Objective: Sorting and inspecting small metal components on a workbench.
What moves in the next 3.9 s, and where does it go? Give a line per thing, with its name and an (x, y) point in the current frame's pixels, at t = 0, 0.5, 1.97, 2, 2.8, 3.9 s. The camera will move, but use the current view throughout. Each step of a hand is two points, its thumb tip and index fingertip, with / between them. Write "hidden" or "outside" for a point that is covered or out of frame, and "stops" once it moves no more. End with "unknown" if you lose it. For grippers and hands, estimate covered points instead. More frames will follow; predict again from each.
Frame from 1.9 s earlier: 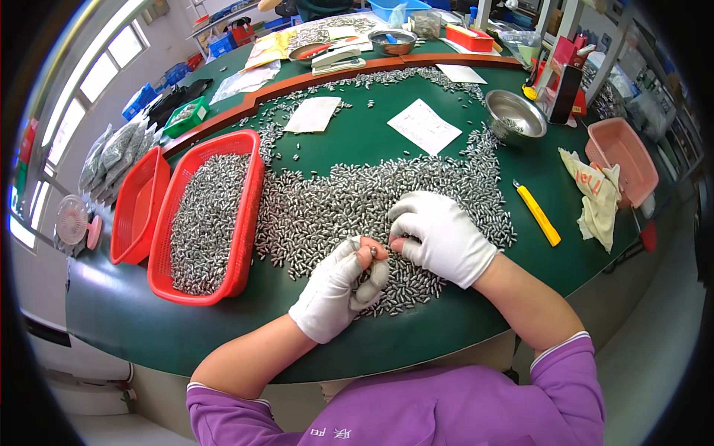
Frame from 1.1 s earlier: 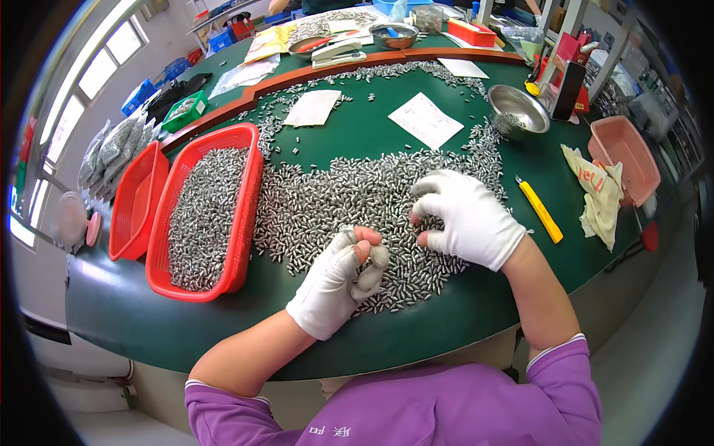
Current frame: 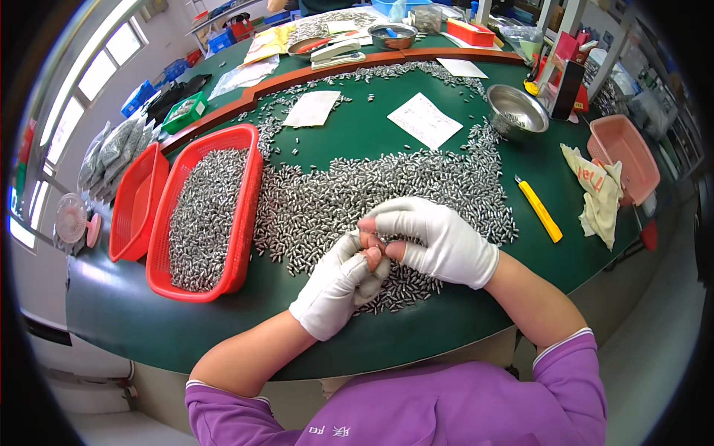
right hand: (386, 251)/(369, 224) (399, 236)/(404, 228) (385, 254)/(383, 235) (385, 254)/(383, 236) (395, 242)/(397, 228) (382, 264)/(367, 243)

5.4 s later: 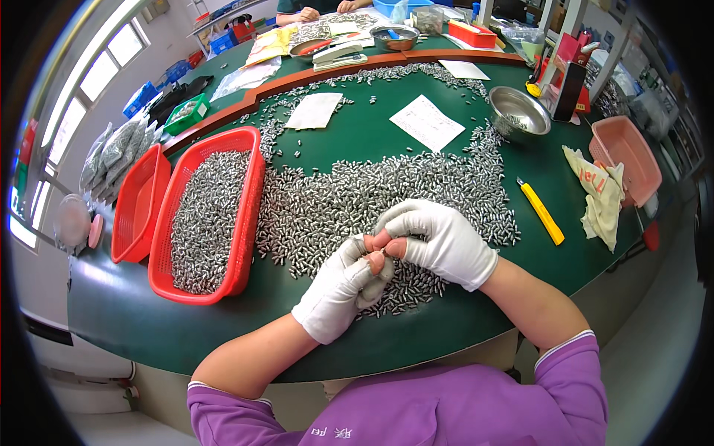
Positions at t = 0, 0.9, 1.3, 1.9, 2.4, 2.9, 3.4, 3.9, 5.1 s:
yellow utility knife: (541, 212) (541, 212) (541, 212) (541, 212) (541, 212) (535, 206) (550, 198) (437, 351) (403, 352)
handful of small metal components: (371, 265) (373, 266) (373, 265) (364, 262) (360, 260) (194, 177) hidden hidden hidden
small silver metal component: (383, 252) (383, 250) (383, 252) (371, 243) (372, 239) (373, 275) (374, 307) (375, 335) (371, 340)
left hand: (382, 249)/(384, 253) (377, 247)/(382, 257) (378, 246)/(384, 258) (367, 241)/(374, 245) (362, 236)/(369, 239) (206, 163)/(207, 165) (246, 225)/(238, 220) (365, 338)/(361, 333) (357, 344)/(356, 344)
right hand: (385, 255)/(379, 239) (390, 256)/(390, 238) (390, 253)/(391, 240) (413, 195)/(415, 191) (445, 156)/(453, 124) (535, 217)/(548, 195) (554, 211)/(560, 204) (453, 369)/(443, 331) (436, 376)/(409, 343)

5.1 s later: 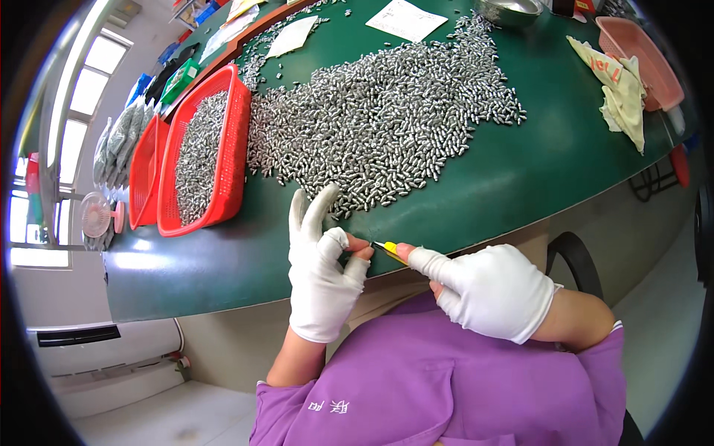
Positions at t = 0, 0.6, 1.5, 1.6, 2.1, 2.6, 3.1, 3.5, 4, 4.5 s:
yellow utility knife: (399, 254) (542, 77) (546, 80) (543, 79) (545, 81) (544, 79) (557, 88) stops
small silver metal component: (369, 246) (338, 218) (293, 198) (292, 198) (300, 197) (301, 178) hidden hidden hidden hidden
left hand: (355, 252)/(351, 250) (332, 221)/(326, 217) (291, 200)/(280, 198) (290, 199)/(278, 198) (297, 199)/(283, 196) (305, 182)/(291, 177) (316, 110)/(314, 104) (323, 145)/(329, 140) (325, 146)/(325, 140) (351, 160)/(365, 161)
right hand: (443, 285)/(404, 242) (554, 122)/(541, 76) (550, 96)/(553, 77) (550, 97)/(553, 77) (552, 98)/(553, 78) (551, 98)/(555, 76) (408, 122)/(403, 97) (393, 118)/(397, 110) (390, 122)/(378, 109) (368, 143)/(334, 132)

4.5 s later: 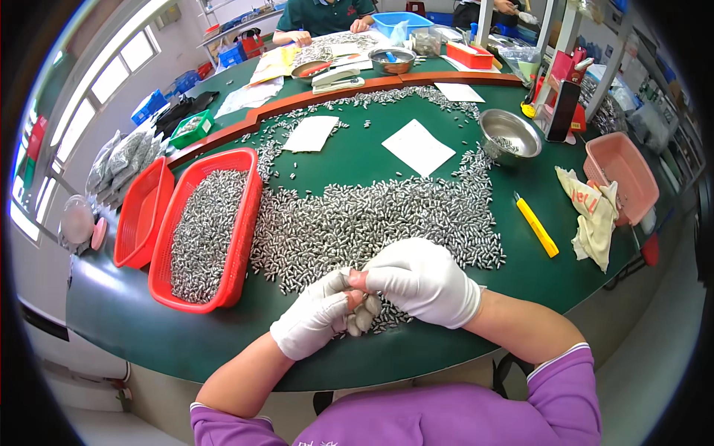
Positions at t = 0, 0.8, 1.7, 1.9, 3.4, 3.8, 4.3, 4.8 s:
left hand: (359, 294)/(367, 291) (360, 294)/(367, 287) (347, 278)/(358, 285) (347, 279)/(358, 284) (364, 288)/(362, 287) (359, 283)/(363, 283) (354, 279)/(365, 283) (359, 287)/(366, 281)
right hand: (376, 283)/(354, 275) (379, 291)/(354, 235) (389, 263)/(389, 251) (390, 260)/(393, 249) (371, 292)/(368, 277) (388, 264)/(391, 253) (387, 279)/(389, 263) (374, 279)/(380, 266)

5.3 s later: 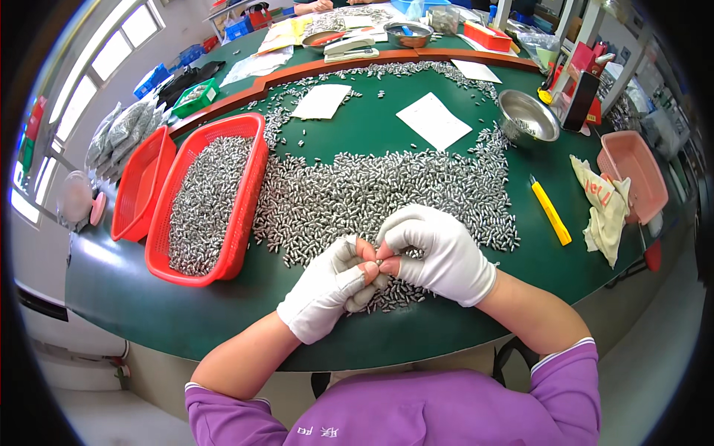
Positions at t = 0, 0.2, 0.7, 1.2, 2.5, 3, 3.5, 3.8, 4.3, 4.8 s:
right hand: (380, 270)/(386, 252) (381, 270)/(383, 255) (395, 250)/(395, 234) (394, 241)/(398, 230) (392, 254)/(390, 237) (392, 247)/(395, 234) (383, 261)/(378, 244) (396, 250)/(392, 234) (396, 240)/(402, 230) (384, 261)/(374, 243)

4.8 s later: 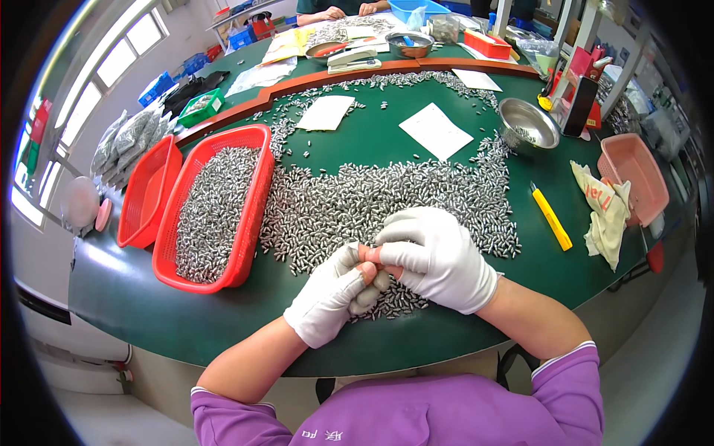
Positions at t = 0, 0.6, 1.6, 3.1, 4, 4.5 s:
handful of small metal components: (370, 280) (371, 276) (367, 272) (356, 270) (361, 274) (361, 274)
left hand: (374, 263)/(379, 264) (371, 261)/(373, 263) (366, 256)/(372, 260) (355, 248)/(366, 246) (362, 255)/(369, 254) (362, 255)/(370, 254)
right hand: (388, 269)/(379, 251) (391, 270)/(387, 253) (400, 246)/(405, 236) (401, 251)/(401, 240) stops

